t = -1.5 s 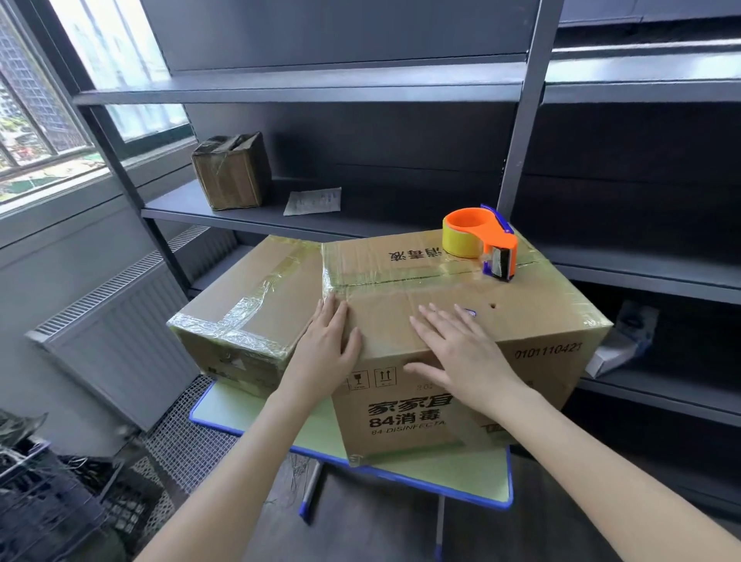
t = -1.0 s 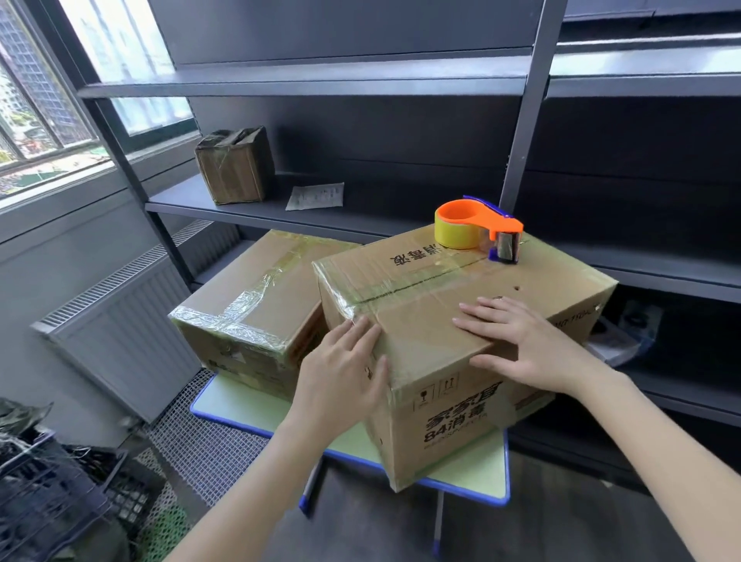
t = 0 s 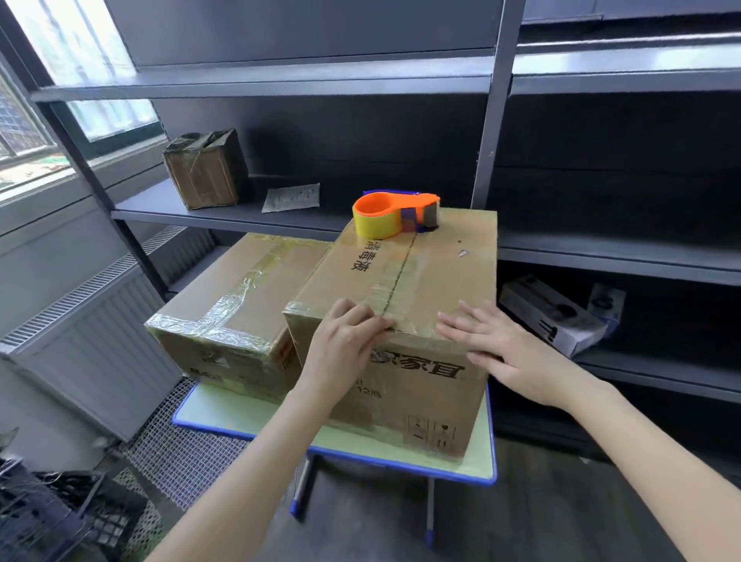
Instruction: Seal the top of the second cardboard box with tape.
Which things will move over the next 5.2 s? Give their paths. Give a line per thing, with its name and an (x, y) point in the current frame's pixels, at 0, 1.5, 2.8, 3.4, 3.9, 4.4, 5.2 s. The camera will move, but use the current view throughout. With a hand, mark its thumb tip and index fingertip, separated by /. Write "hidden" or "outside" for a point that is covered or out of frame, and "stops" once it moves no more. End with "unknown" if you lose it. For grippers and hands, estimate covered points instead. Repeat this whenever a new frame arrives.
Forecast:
large printed cardboard box: (405, 324) (399, 305) (399, 305) (399, 305) (399, 305) (399, 305) (422, 304)
orange and blue tape dispenser: (394, 213) (394, 213) (362, 221) (329, 252) (263, 274) (250, 302) (246, 306)
left hand: (383, 332)/(387, 321) (303, 334)/(308, 309) (298, 327)/(312, 309) (313, 258)/(304, 262) (235, 278)/(247, 287) (226, 309)/(232, 331) (320, 339)/(318, 365)
right hand: (466, 350)/(435, 320) (371, 271)/(366, 265) (359, 260)/(367, 247) (343, 308)/(346, 293) (289, 320)/(287, 276) (299, 336)/(294, 311) (340, 290)/(348, 281)

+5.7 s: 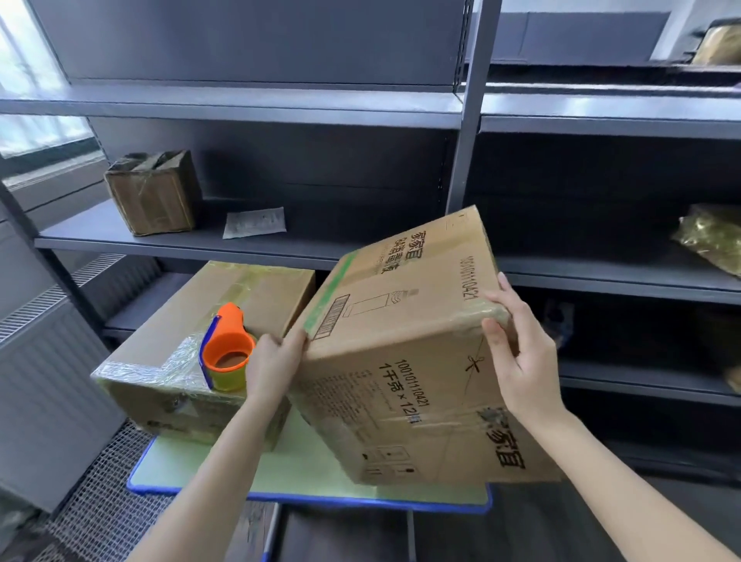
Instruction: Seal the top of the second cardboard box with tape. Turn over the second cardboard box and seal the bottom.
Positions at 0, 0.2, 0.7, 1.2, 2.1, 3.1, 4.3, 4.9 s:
large printed cardboard box: (419, 353) (404, 352) (387, 359) (405, 351) (388, 359) (418, 366) (427, 359) (427, 348)
left hand: (298, 327)/(290, 350) (294, 328)/(282, 342) (298, 353)/(290, 348) (359, 317)/(336, 320) (348, 336)/(350, 324) (370, 349)/(374, 337) (339, 319)/(310, 306) (334, 319)/(308, 309)
right hand: (486, 314)/(477, 291) (486, 341)/(489, 323) (411, 403)/(429, 337) (458, 414)/(475, 352) (428, 377)/(441, 316) (391, 411)/(396, 350) (533, 362)/(498, 317) (513, 354)/(487, 311)

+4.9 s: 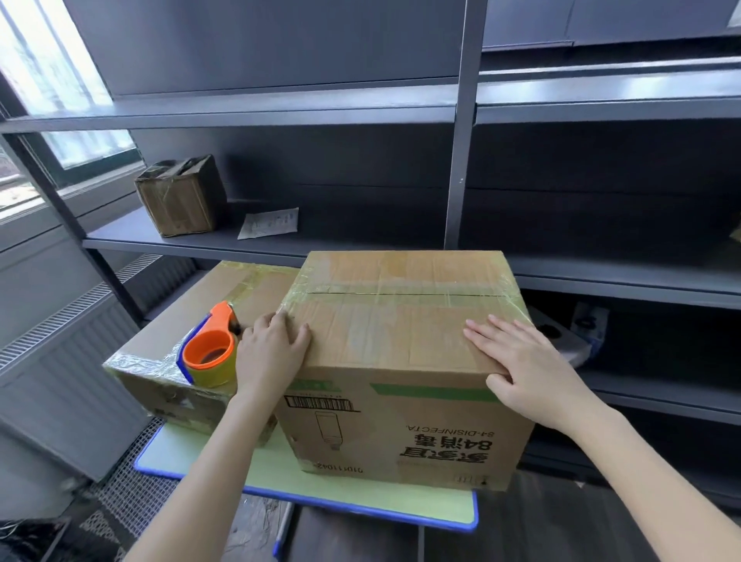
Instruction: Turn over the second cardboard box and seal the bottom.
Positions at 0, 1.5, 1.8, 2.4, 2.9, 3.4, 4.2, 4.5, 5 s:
orange and blue tape dispenser: (210, 346) (208, 282) (261, 261) (364, 288) (359, 291) (347, 274) (391, 270) (393, 273) (391, 276)
left hand: (303, 322)/(283, 310) (184, 310)/(183, 295) (168, 263)/(197, 264) (315, 247)/(326, 257) (307, 263)/(320, 275) (291, 268)/(297, 279) (253, 272)/(252, 288) (267, 294)/(265, 310) (273, 330)/(276, 333)
right hand: (485, 366)/(460, 319) (175, 286)/(164, 298) (266, 297)/(267, 288) (363, 260)/(382, 278) (345, 279)/(348, 262) (360, 268)/(342, 219) (399, 249)/(359, 220) (402, 248)/(361, 221) (393, 263)/(361, 230)

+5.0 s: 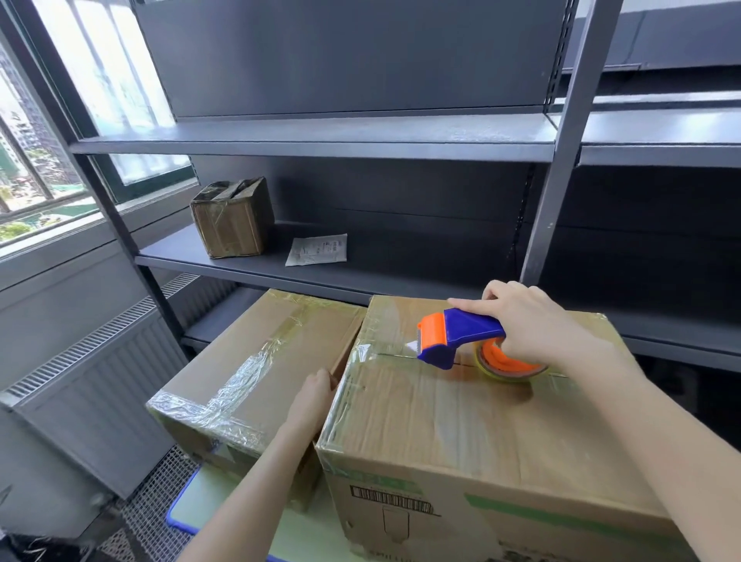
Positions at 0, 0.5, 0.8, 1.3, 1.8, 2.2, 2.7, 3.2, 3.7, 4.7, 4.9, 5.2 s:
orange and blue tape dispenser: (477, 341) (476, 341) (473, 341) (468, 337) (480, 344) (603, 344) (621, 367) (598, 374) (667, 400) outside outside outside
left hand: (329, 383)/(333, 389) (426, 377)/(395, 328) (461, 389)/(428, 333) (449, 383)/(424, 326) (451, 392)/(422, 328) (453, 391)/(418, 334) (543, 409)/(503, 339) (515, 422)/(482, 350) (516, 435)/(483, 358) (669, 460)/(617, 374) (670, 460)/(618, 375) (678, 464)/(631, 376)
right hand: (482, 327)/(445, 285) (480, 321)/(448, 277) (475, 318)/(442, 281) (465, 324)/(434, 285) (487, 314)/(441, 294) (615, 310)/(548, 297) (622, 332)/(563, 312) (603, 343)/(550, 314) (685, 367)/(612, 339) outside/(698, 362) outside outside

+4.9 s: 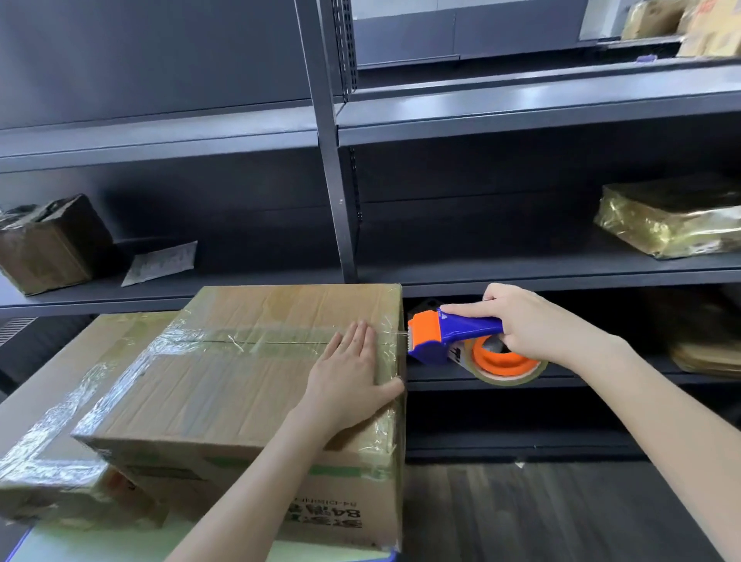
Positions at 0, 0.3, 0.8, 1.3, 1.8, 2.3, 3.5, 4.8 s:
orange and blue tape dispenser: (472, 340) (485, 342) (511, 353) (467, 363) (474, 341) (447, 303) (43, 339) (70, 420)
left hand: (400, 370)/(372, 315) (404, 371)/(379, 314) (403, 372)/(386, 316) (407, 374)/(404, 322) (419, 378)/(405, 366) (431, 393)/(398, 381) (29, 343)/(48, 340) (152, 332)/(157, 310)
right hand: (484, 323)/(438, 296) (492, 330)/(448, 296) (521, 330)/(463, 308) (467, 331)/(415, 325) (465, 337)/(451, 299) (442, 314)/(457, 262) (57, 413)/(109, 324) (108, 517)/(110, 511)

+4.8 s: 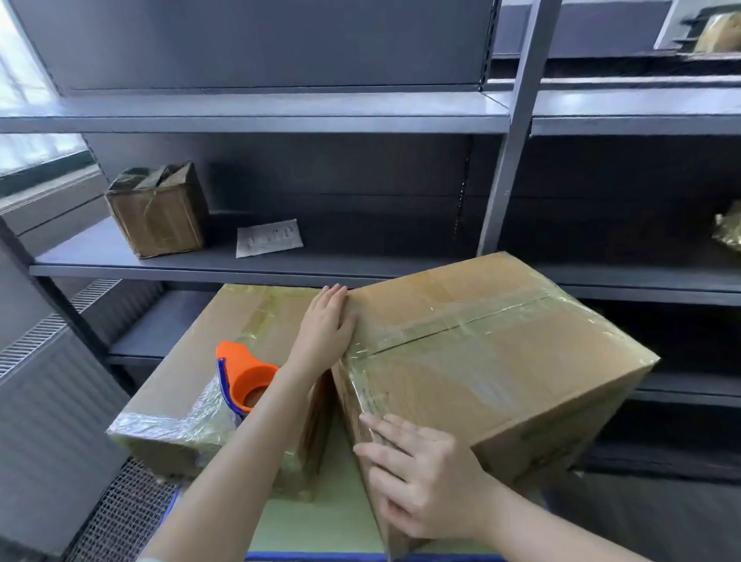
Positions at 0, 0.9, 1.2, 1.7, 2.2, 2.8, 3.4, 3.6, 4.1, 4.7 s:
large printed cardboard box: (480, 382) (474, 359) stops
orange and blue tape dispenser: (248, 381) (248, 381) (248, 381) (248, 381) (248, 381) (255, 379) (243, 330) (296, 291) (469, 308) (474, 326)
left hand: (348, 307)/(342, 285) (402, 378)/(380, 375) (361, 389)/(381, 353) (385, 390)/(385, 356) (348, 381)/(359, 351) (218, 428)/(234, 401) (241, 348)/(251, 340) (324, 322)/(312, 313) (395, 284)/(424, 306) (416, 315)/(426, 323)
right hand: (381, 489)/(380, 483) (584, 393)/(554, 368) (557, 378)/(543, 374) (399, 398)/(400, 373) (371, 396)/(383, 375) (230, 420)/(247, 406) (258, 370)/(260, 326) (314, 346)/(335, 261) (495, 322)/(483, 274) (509, 334)/(476, 284)

